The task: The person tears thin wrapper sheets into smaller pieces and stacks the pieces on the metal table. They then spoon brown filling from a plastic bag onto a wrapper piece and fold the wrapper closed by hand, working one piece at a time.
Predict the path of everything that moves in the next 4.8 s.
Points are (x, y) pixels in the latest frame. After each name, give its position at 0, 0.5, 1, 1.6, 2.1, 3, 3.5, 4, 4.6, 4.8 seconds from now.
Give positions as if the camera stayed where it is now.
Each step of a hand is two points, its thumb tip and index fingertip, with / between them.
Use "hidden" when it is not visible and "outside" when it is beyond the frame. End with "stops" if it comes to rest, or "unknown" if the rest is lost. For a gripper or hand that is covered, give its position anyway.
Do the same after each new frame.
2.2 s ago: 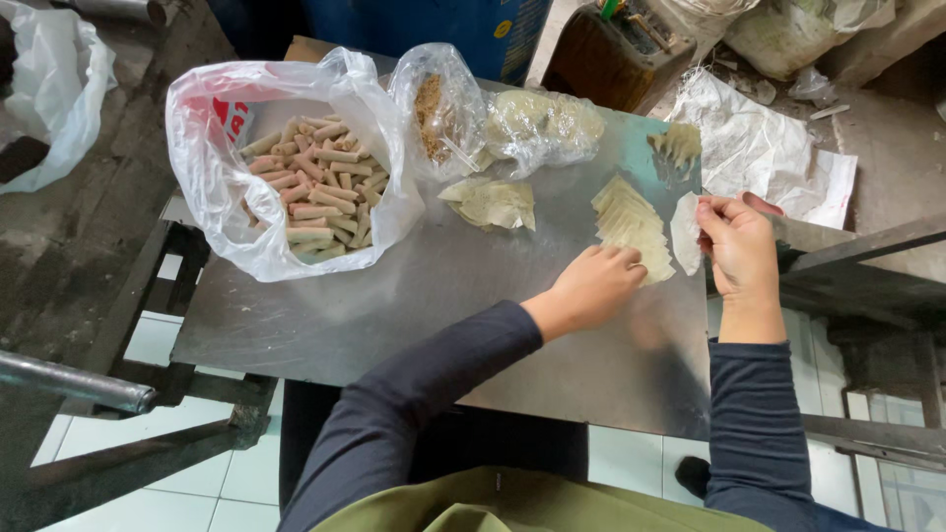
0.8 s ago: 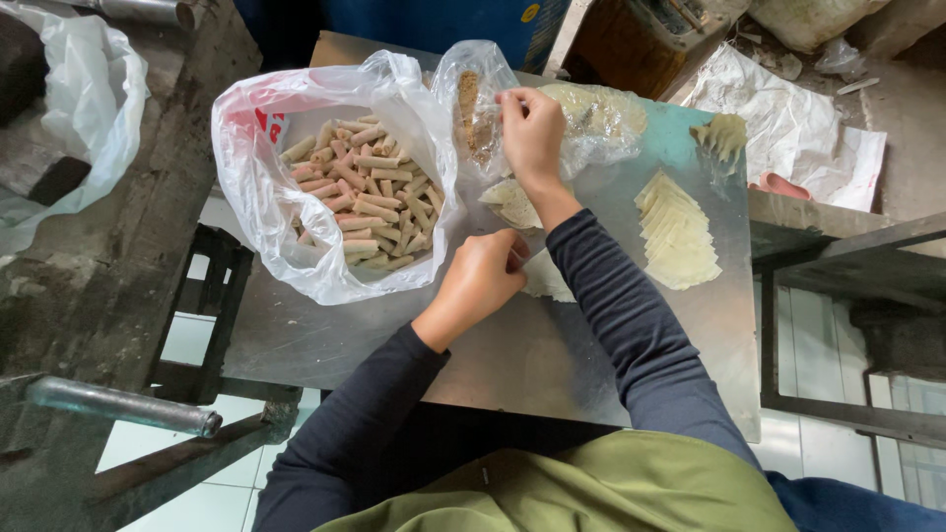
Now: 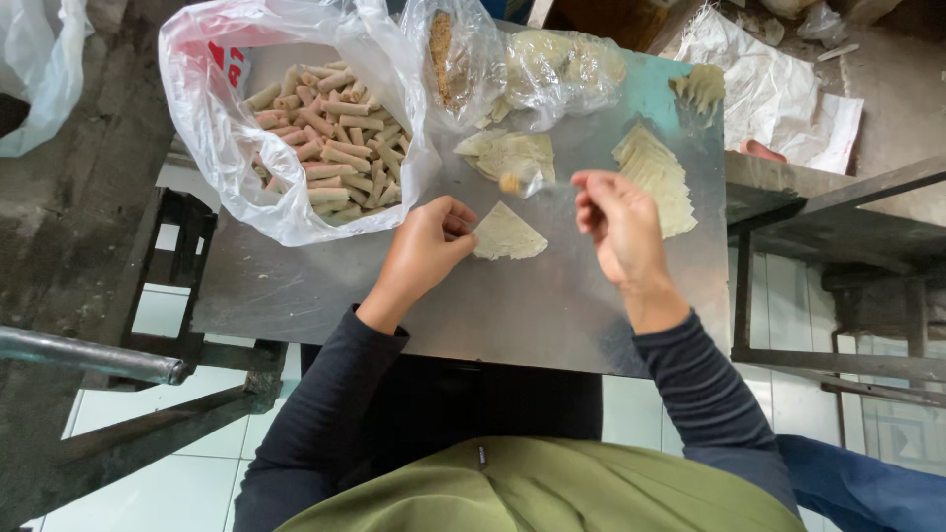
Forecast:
small clear plastic spoon: (538, 183) (524, 230) (549, 247) (487, 84) hidden hidden hidden hidden hidden hidden
left hand: (472, 238)/(466, 220) (473, 231)/(467, 213) (473, 228)/(471, 217) (484, 238)/(484, 220) (495, 249)/(490, 243) (494, 241)/(487, 234) (493, 242)/(486, 233) (495, 236)/(487, 229) (492, 225)/(485, 219) (489, 229)/(481, 225)
right hand: (594, 181)/(580, 182) (562, 234)/(549, 231) (592, 262)/(580, 253) (495, 113)/(500, 79) (536, 247)/(545, 243) (516, 243)/(508, 232) (513, 240)/(516, 229) (510, 240)/(519, 227) (514, 224)/(516, 216) (510, 227)/(515, 221)

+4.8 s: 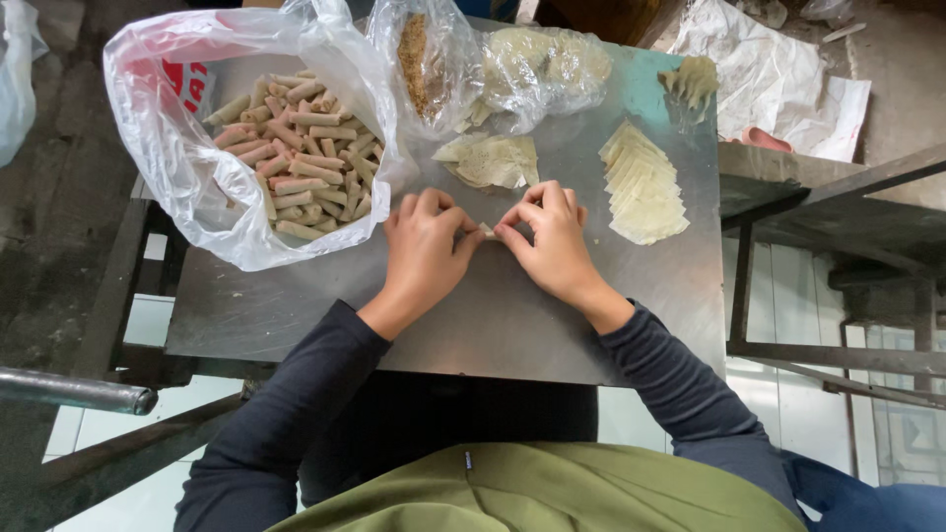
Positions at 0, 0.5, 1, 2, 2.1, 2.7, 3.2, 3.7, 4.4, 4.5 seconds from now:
thin pale wrapper piece: (488, 232) (484, 213) (343, 134) (277, 163) stops
thin pale wrapper piece: hidden hidden hidden (659, 192) (673, 183) (505, 219) (518, 245) (498, 261) stops
thin pale wrapper piece: hidden hidden hidden hidden hidden hidden (621, 199) (581, 238) (595, 237) (595, 237)
left hand: (477, 235)/(468, 230) (485, 196)/(474, 191) (334, 155)/(312, 153) (615, 209)/(626, 193) (610, 211)/(619, 205) (475, 193)/(481, 199) (491, 261)/(479, 254) (486, 260)/(463, 240) (471, 272)/(464, 248) (470, 276)/(464, 251)
right hand: (498, 231)/(504, 225) (539, 172)/(556, 168) (627, 232)/(639, 221) (672, 183)/(675, 181) (698, 165)/(700, 163) (513, 217)/(512, 206) (624, 219)/(625, 215) (577, 262)/(581, 251) (418, 130)/(414, 105) (429, 132)/(417, 121)

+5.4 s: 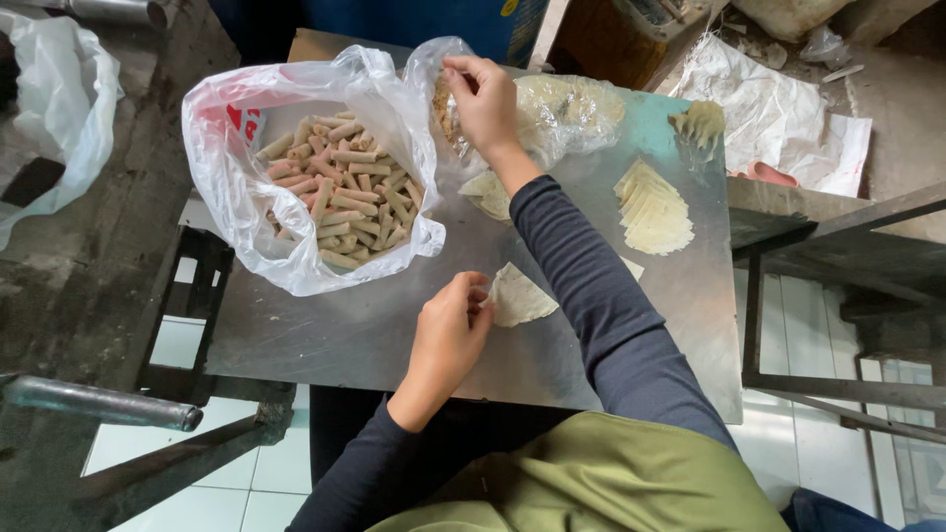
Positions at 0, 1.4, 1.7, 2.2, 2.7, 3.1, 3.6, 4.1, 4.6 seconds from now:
small clear plastic spoon: hidden (536, 263) (535, 286) (546, 303) (542, 311) (558, 209) hidden hidden hidden
left hand: (490, 304)/(483, 280) (480, 300)/(474, 278) (480, 300)/(473, 279) (483, 300)/(476, 278) (472, 297)/(478, 284) (476, 306)/(482, 290) (500, 311)/(500, 302) (501, 317)/(500, 312) (491, 326)/(497, 315)
right hand: (435, 47)/(433, 39) (589, 237)/(575, 248) (582, 274)/(565, 279) (589, 308)/(577, 302) (581, 320)/(571, 318) (604, 221)/(590, 213) (525, 253)/(526, 229) (546, 307)/(557, 299) (523, 321)/(522, 305)

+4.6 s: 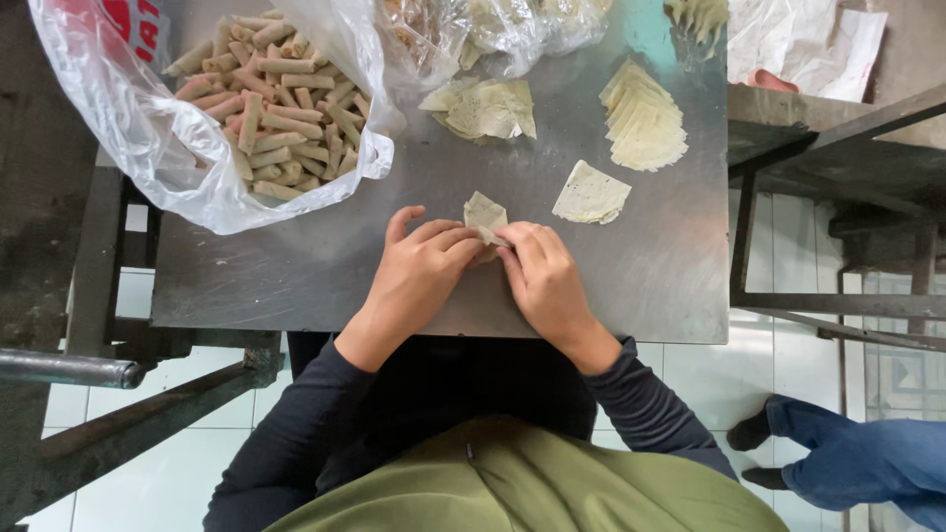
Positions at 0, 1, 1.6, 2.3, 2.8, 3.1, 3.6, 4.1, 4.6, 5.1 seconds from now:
thin pale wrapper piece: (485, 225) (486, 209) (480, 202) (485, 183) (470, 180) (445, 164) (412, 147) (369, 125) (313, 96) (313, 96)
thin pale wrapper piece: (591, 195) (591, 195) (591, 195) (591, 195) (582, 190) (577, 184) (494, 171) (493, 188) (493, 188) (502, 193)
left hand: (470, 257)/(477, 244) (472, 228)/(469, 225) (471, 207)/(470, 210) (470, 169)/(454, 143) (477, 137)/(464, 141) (452, 115)/(452, 152) (444, 155)/(456, 146) (262, 53)/(268, 49) (476, 202)/(457, 184) (482, 196)/(492, 149)
right hand: (505, 249)/(503, 232) (497, 235)/(504, 222) (492, 213)/(502, 207) (491, 162)/(504, 149) (566, 217)/(577, 201) (565, 209)/(578, 198) (507, 187)/(510, 180) (440, 61)/(434, 36) outside outside

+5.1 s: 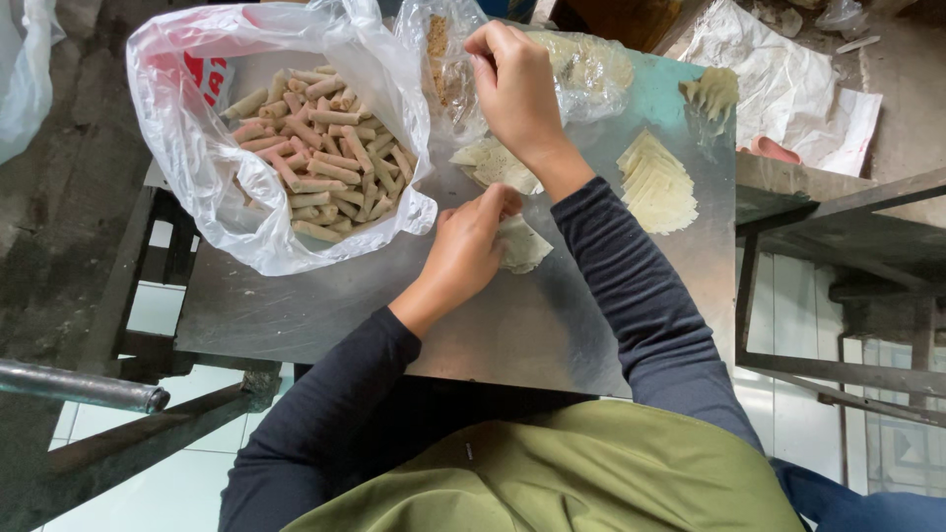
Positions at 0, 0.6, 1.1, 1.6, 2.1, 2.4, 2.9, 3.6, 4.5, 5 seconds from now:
thin pale wrapper piece: (522, 245) (515, 243) (515, 245) (502, 264) (490, 275) stops
small clear plastic spoon: (458, 58) (458, 59) (460, 63) (487, 72) (525, 262) (524, 273) (517, 284) (501, 307) (545, 128) hidden
left hand: (500, 245)/(514, 203) (485, 259)/(477, 251) (490, 244)/(478, 228) (471, 250)/(466, 235) (463, 268)/(455, 252) (453, 265)/(448, 249) (450, 268)/(446, 253) (450, 270)/(447, 252) (451, 283)/(461, 260) (470, 288)/(467, 266)
right hand: (474, 53)/(475, 49) (471, 53)/(468, 45) (478, 57)/(473, 56) (511, 72)/(507, 67) (567, 266)/(556, 256) (558, 279)/(547, 270) (575, 297)/(550, 288) (561, 325)/(542, 317) (559, 129)/(565, 127) (516, 265)/(531, 242)

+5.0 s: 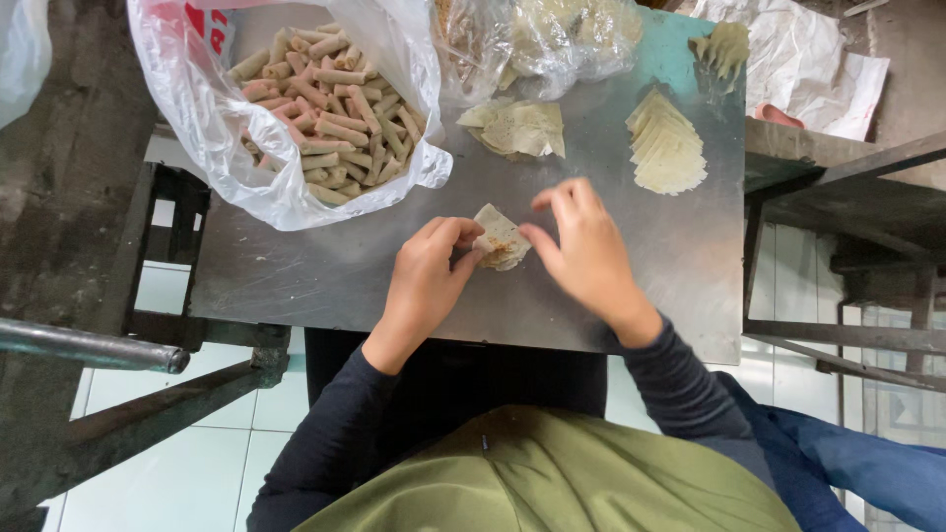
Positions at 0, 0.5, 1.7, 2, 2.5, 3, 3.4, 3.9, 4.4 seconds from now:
thin pale wrapper piece: (500, 239) (493, 239) (490, 228) (488, 231) (490, 222) (489, 220) (491, 217) (489, 193) (512, 189)
left hand: (479, 252)/(476, 230) (476, 273)/(480, 254) (480, 250)/(483, 244) (485, 237)/(476, 231) (486, 238)/(472, 232) (481, 227)/(472, 226) (478, 226)/(473, 224) (480, 161)/(469, 156) (508, 190)/(497, 186)
right hand: (524, 228)/(539, 204) (515, 251)/(525, 242) (504, 262)/(496, 239) (498, 244)/(506, 232) (499, 235)/(507, 228) (496, 226)/(503, 222) (503, 224)/(503, 217) (497, 158)/(507, 148) (671, 163)/(680, 159)

